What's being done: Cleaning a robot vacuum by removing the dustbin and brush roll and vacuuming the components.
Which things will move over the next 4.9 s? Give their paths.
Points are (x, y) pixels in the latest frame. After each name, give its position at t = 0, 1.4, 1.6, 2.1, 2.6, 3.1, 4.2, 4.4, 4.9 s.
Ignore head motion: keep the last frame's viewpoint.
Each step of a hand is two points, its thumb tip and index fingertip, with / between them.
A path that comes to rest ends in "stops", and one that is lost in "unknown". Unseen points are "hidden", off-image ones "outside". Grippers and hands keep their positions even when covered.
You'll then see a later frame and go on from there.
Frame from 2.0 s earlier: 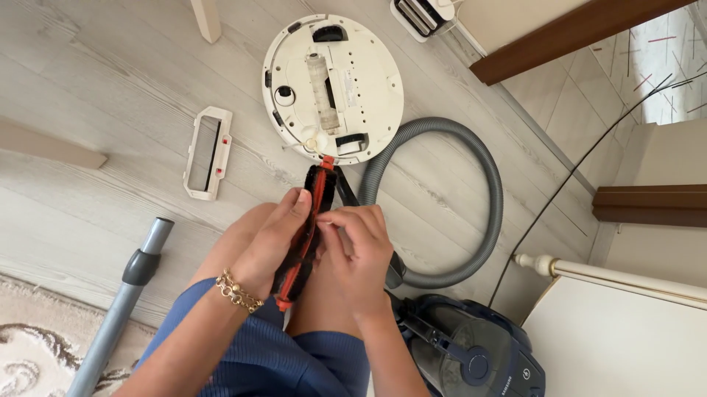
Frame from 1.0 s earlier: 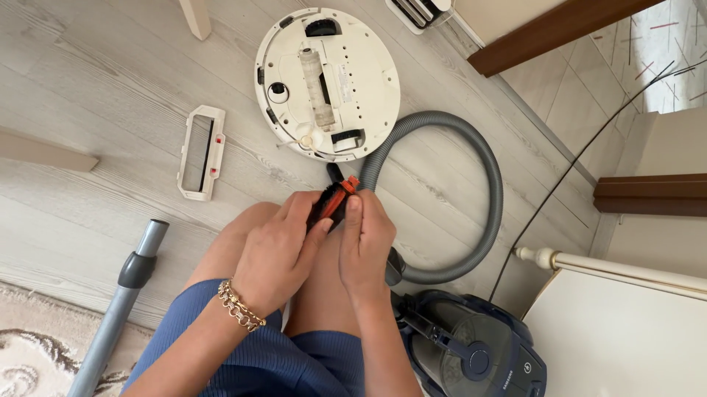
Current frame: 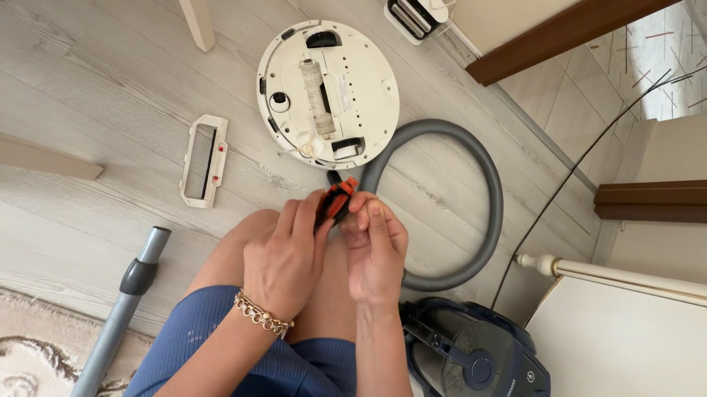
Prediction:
orange and black brush roll: (330, 208) (324, 203) (332, 202) (296, 192) (222, 175) (251, 188) (281, 215) (283, 221) (260, 200)
gray vacuum hose with black nozzle handle: (335, 179) (335, 179) (335, 179) (335, 179) (335, 179) (351, 167) (351, 278) (339, 284) (344, 295)
left hand: (327, 219)/(317, 189) (327, 214)/(326, 177) (328, 217)/(328, 181) (299, 159)/(315, 145) (217, 154)/(230, 143) (242, 160)/(256, 160) (278, 185)/(302, 190) (282, 194)/(304, 199) (259, 178)/(282, 175)
right hand: (376, 202)/(356, 207) (388, 189)/(368, 200) (380, 195)/(365, 213) (381, 206)/(372, 229) (362, 177)/(356, 182) (339, 206)/(353, 194) (332, 330)/(317, 267) (317, 320)/(311, 264) (301, 267)/(299, 245)

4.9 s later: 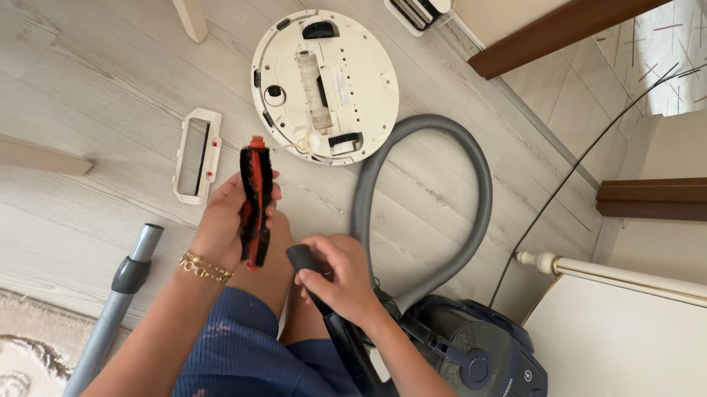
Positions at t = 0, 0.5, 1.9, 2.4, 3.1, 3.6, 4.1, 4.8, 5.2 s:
orange and black brush roll: (255, 203) (289, 208) (278, 221) (281, 217) (309, 237) (308, 242) (309, 230) (295, 227) (295, 239)
gray vacuum hose with black nozzle handle: (337, 320) (345, 324) (360, 227) stops
left hand: (255, 179)/(278, 177) (283, 183)/(301, 202) (268, 177)/(285, 188) (280, 170)/(291, 184) (326, 200)/(319, 193) (324, 196)/(324, 193) (337, 196)/(323, 189) (325, 193)/(295, 179) (324, 191)/(304, 187)
right hand: (298, 273)/(296, 250) (297, 249)/(316, 255) (312, 236)/(307, 251) (300, 257)/(299, 243) (327, 255)/(321, 258) (329, 256)/(319, 259) (319, 276)/(321, 271) (308, 267)/(314, 257) (306, 267)/(309, 261)

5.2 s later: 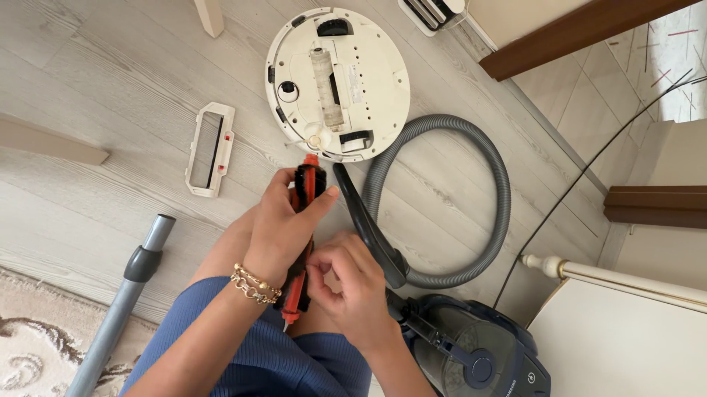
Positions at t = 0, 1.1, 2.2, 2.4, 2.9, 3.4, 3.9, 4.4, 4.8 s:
orange and black brush roll: (302, 237) (292, 243) (294, 237) (290, 236) (246, 200) (288, 227) (320, 228) (267, 257) (263, 249)
gray vacuum hose with black nozzle handle: (369, 227) (369, 227) (369, 227) (369, 227) (369, 227) (369, 227) (369, 227) (362, 220) (407, 244)
left hand: (332, 189)/(311, 185) (317, 183)/(305, 193) (311, 187)/(301, 187) (302, 184)/(290, 185) (252, 152)/(235, 156) (311, 201)/(290, 184) (327, 219)/(320, 203) (252, 187)/(279, 213) (254, 181)/(278, 205)
right hand: (313, 265)/(316, 260) (302, 281)/(308, 267) (333, 258)/(334, 258) (317, 258)/(320, 261) (323, 286)/(324, 286) (305, 258)/(308, 244) (337, 231)/(345, 207) (354, 237)/(371, 219) (422, 292)/(431, 282)

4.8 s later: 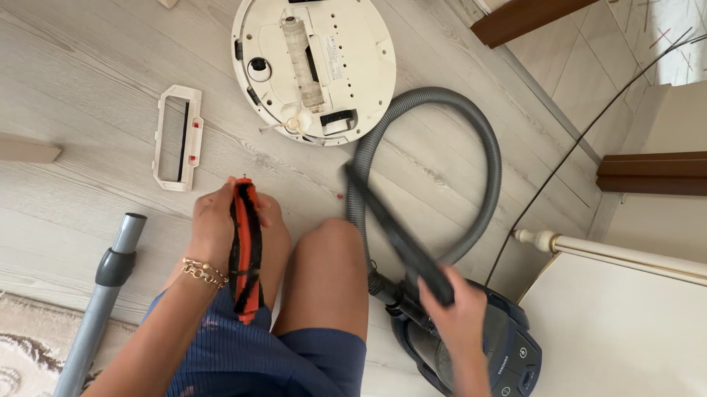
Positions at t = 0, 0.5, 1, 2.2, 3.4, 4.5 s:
orange and black brush roll: (245, 250) (255, 234) (225, 215) (291, 189) (277, 193) (265, 182)
gray vacuum hose with black nozzle handle: (400, 237) (326, 292) (346, 289) (361, 269) (377, 256) (335, 277)
left hand: (231, 177)/(260, 201) (254, 160)/(286, 194) (209, 145)/(227, 164) (276, 199)/(282, 202) (254, 221)/(255, 197) (241, 215)/(243, 190)
right hand: (417, 284)/(426, 273) (393, 341)/(393, 312) (410, 344)/(415, 318) (409, 328)/(415, 305) (410, 324)/(420, 306) (386, 337)/(393, 320)

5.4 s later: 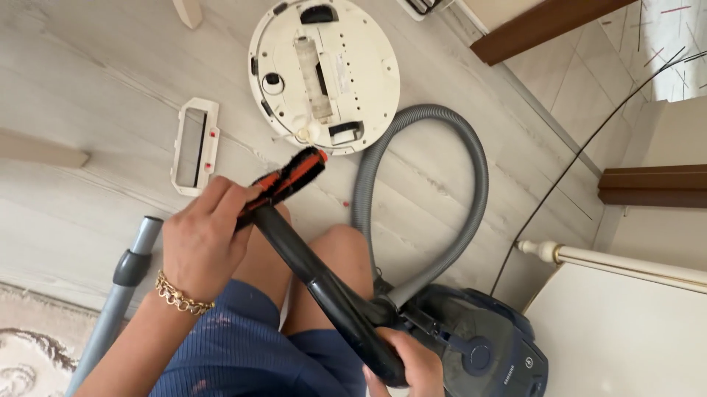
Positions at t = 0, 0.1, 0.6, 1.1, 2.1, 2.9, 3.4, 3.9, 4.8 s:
orange and black brush roll: (276, 187) (280, 190) (298, 201) (305, 202) (302, 203) (298, 200) (308, 209) (280, 187) (299, 205)
gray vacuum hose with black nozzle handle: (326, 290) (324, 294) (325, 314) (331, 313) (338, 317) stops
left hand: (249, 215)/(256, 190) (252, 217)/(260, 193) (268, 233)/(281, 208) (271, 240)/(289, 212) (276, 240)/(287, 207) (261, 240)/(266, 190) (286, 246)/(283, 205) (254, 233)/(250, 191) (283, 235)/(269, 205)
right hand: (368, 366)/(375, 334) (369, 370)/(380, 340) (294, 237)/(311, 214) (304, 225)/(295, 230) (336, 236)/(329, 249) (337, 225)/(334, 216) (315, 218)/(302, 241) (341, 223)/(323, 244) (329, 238)/(312, 207)

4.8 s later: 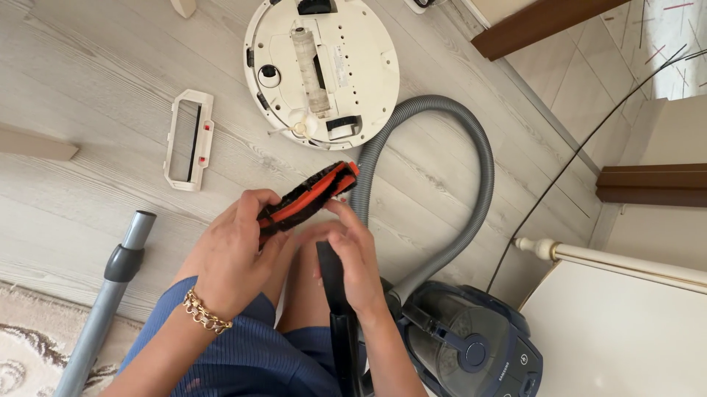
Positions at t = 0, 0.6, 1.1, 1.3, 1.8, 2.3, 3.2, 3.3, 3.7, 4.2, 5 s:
orange and black brush roll: (303, 201) (245, 165) (308, 206) (309, 208) (301, 202) (321, 201) (302, 204) (311, 207) (325, 207) (334, 214) (323, 222)
gray vacuum hose with black nozzle handle: (341, 315) (352, 314) (341, 328) (341, 321) (356, 328) (341, 324) (345, 320) (340, 325) (342, 325) (346, 327) (355, 314)
left hand: (285, 231)/(272, 200) (244, 210)/(240, 170) (285, 236)/(289, 194) (293, 241)/(299, 201) (274, 234)/(283, 191) (291, 240)/(297, 190) (283, 236)/(286, 195) (289, 240)/(294, 196) (298, 249)/(305, 196) (313, 254)/(317, 197) (310, 256)/(311, 211)
right hand: (333, 235)/(315, 203) (345, 231)/(332, 259) (300, 235)/(300, 235) (311, 233)/(308, 257) (347, 247)/(337, 268) (308, 231)/(309, 232) (324, 236)/(318, 241) (308, 236)/(315, 220) (314, 239)/(330, 225) (326, 240)/(324, 241) (356, 232)/(352, 239)

